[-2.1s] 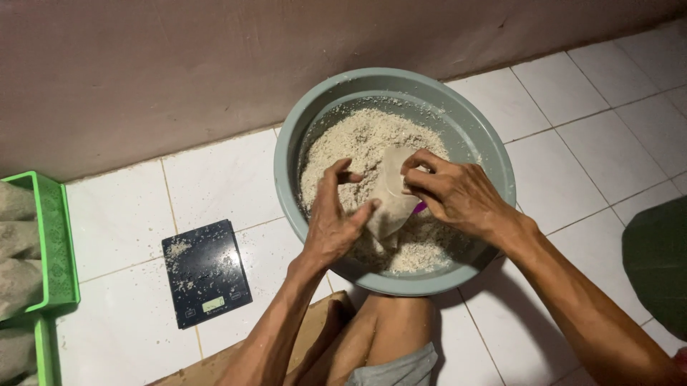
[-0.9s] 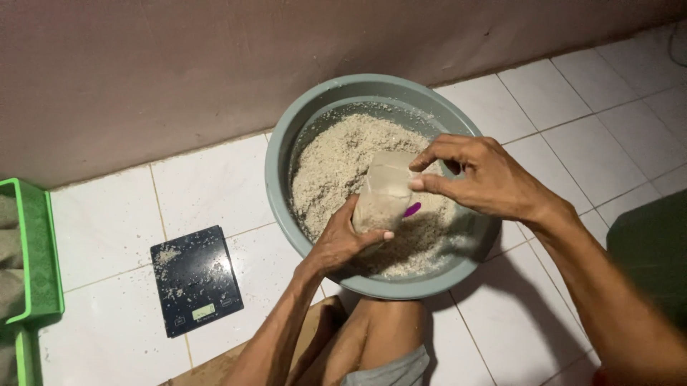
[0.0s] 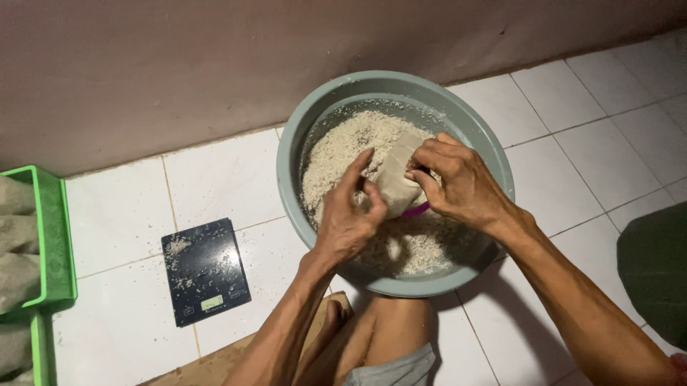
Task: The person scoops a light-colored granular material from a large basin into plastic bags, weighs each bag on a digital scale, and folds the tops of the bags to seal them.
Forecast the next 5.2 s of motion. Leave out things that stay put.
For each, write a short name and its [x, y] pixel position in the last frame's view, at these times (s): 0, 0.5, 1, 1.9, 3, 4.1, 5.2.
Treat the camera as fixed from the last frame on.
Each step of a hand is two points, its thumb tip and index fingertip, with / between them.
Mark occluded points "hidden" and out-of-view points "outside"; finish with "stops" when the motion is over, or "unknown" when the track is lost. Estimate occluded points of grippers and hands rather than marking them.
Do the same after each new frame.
clear plastic bag of granules: [398, 180] [407, 188] [417, 184] [393, 184] [178, 258] [170, 251] [176, 249]
left hand: [385, 204]/[371, 154] [408, 212]/[402, 178] [412, 237]/[375, 173] [399, 232]/[356, 173] [217, 273]/[156, 264] [190, 266]/[158, 245] [148, 283]/[119, 261]
right hand: [410, 176]/[418, 180] [424, 173]/[428, 178] [448, 149]/[450, 155] [406, 154]/[409, 160] [159, 284]/[161, 268] [178, 250]/[175, 255] [215, 234]/[204, 212]

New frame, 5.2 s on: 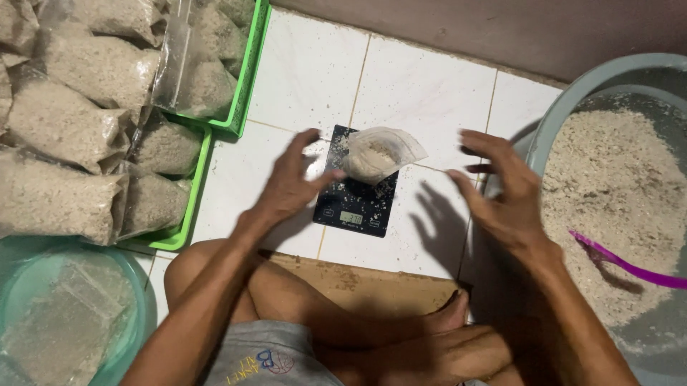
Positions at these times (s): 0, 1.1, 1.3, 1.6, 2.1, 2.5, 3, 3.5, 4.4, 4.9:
clear plastic bag of granules: [375, 155] [375, 155] [375, 155] [375, 155] [375, 155] [376, 156] [382, 134] [536, 178] [572, 220] [569, 215]
left hand: [344, 178]/[319, 135] [282, 157]/[275, 153] [285, 156]/[278, 154] [288, 152]/[279, 152] [354, 185]/[307, 134] [398, 183]/[341, 140] [401, 160]/[366, 132] [514, 218]/[483, 161] [516, 216]/[515, 201] [510, 217]/[509, 197]
right hand: [453, 174]/[463, 144] [578, 197]/[573, 201] [571, 200]/[574, 212] [586, 205]/[582, 212] [579, 205]/[620, 206] [586, 202]/[607, 196] [573, 199]/[589, 192] [616, 217]/[633, 204] [607, 272]/[601, 263] [608, 271]/[601, 263]

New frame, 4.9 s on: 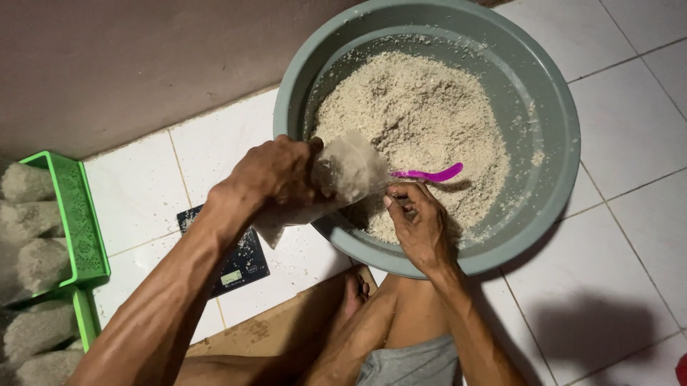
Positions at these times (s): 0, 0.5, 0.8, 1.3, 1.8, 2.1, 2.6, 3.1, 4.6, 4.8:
clear plastic bag of granules: [337, 177] [333, 176] [316, 186] [236, 216] [142, 266] [152, 249] [163, 251] [169, 229] [186, 222] [186, 222]
left hand: [303, 206]/[296, 190] [322, 210]/[309, 177] [315, 223]/[288, 189] [258, 241]/[208, 221] [119, 291]/[129, 232] [122, 273]/[149, 229] [133, 246]/[137, 241] [133, 232]/[139, 226] [159, 267]/[165, 265] [157, 270]/[166, 265]
right hand: [389, 200]/[389, 194] [393, 198]/[392, 188] [370, 191]/[371, 164] [257, 236]/[233, 220] [169, 246]/[165, 253] [172, 240]/[173, 248] [182, 237]/[177, 244] [190, 220]/[184, 222] [303, 179]/[308, 178] [306, 180]/[308, 179]

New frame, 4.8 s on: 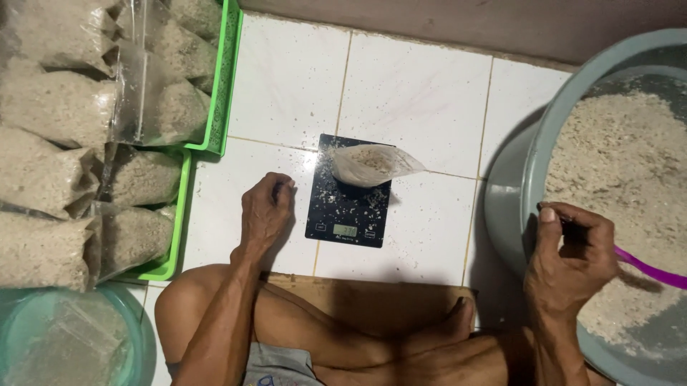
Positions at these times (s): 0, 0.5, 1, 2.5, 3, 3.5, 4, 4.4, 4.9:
purple plastic spoon: [642, 266] [642, 266] [666, 256] [455, 152] [449, 135] [440, 140] [432, 146] [430, 149] [432, 152]
left hand: [285, 187]/[291, 184] [263, 192]/[265, 185] [273, 207]/[274, 201] [320, 223]/[291, 198] [422, 171]/[321, 149] [413, 169]/[331, 145] [409, 166]/[357, 137] [406, 168]/[376, 137] [418, 171]/[353, 139]
right hand: [555, 211]/[560, 211] [617, 240]/[628, 234] outside/[678, 289] [488, 164]/[485, 162] [489, 151]/[481, 151] [477, 154]/[472, 149] [467, 161]/[467, 160] [458, 162]/[459, 165] [466, 165]/[464, 164]

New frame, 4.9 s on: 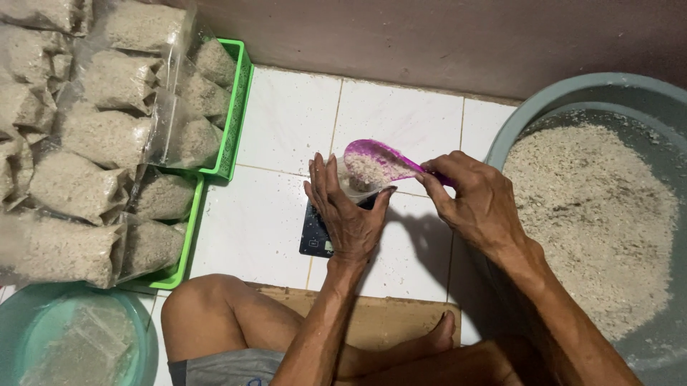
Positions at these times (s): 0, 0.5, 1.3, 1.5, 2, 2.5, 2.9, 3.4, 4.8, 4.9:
purple plastic spoon: [400, 167] [408, 165] [419, 172] [430, 176] [500, 197] [583, 237] outside hidden [600, 243] [600, 243]
left hand: [393, 186]/[335, 158] [289, 217]/[248, 197] [273, 215]/[260, 206] [276, 215]/[266, 206] [287, 218]/[280, 209] [292, 223]/[286, 217] [456, 325]/[438, 294] [455, 341]/[434, 327] [305, 180]/[299, 154] [313, 179]/[313, 156]
right hand: [427, 177]/[426, 177] [436, 182]/[433, 176] [442, 190]/[442, 186] [453, 194]/[452, 190] [513, 219]/[511, 211] [586, 264]/[583, 257] [681, 291]/[680, 285] [589, 244]/[575, 264] [371, 215]/[402, 168] [372, 213]/[398, 168]

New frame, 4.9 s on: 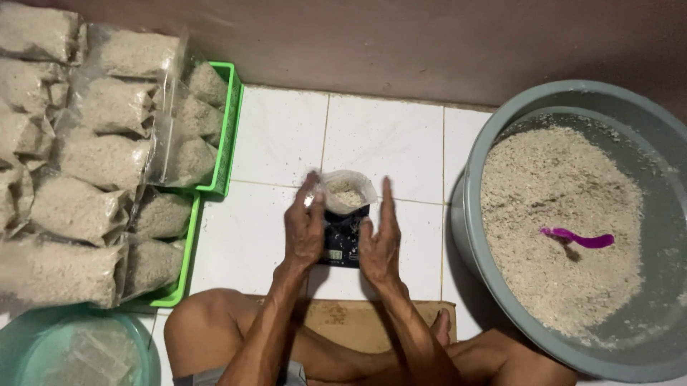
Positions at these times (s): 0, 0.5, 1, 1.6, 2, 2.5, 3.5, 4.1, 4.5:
clear plastic bag of granules: [346, 193] [346, 208] [361, 286] [421, 345] [416, 351] [400, 345] [383, 345] [341, 311] [281, 294]
left hand: [311, 193]/[309, 172] [327, 196]/[330, 195] [330, 274]/[332, 272] [413, 343]/[422, 321] [407, 351]/[419, 351] [389, 343]/[381, 348] [365, 338]/[359, 335] [283, 320]/[275, 319] [202, 323]/[188, 317]
right hand: [367, 222]/[389, 179] [380, 212]/[374, 207] [407, 283]/[410, 273] [446, 360]/[445, 356] [436, 354]/[438, 342] [422, 348]/[424, 354] [407, 348]/[405, 352] [374, 304]/[376, 296] [316, 273]/[316, 265]

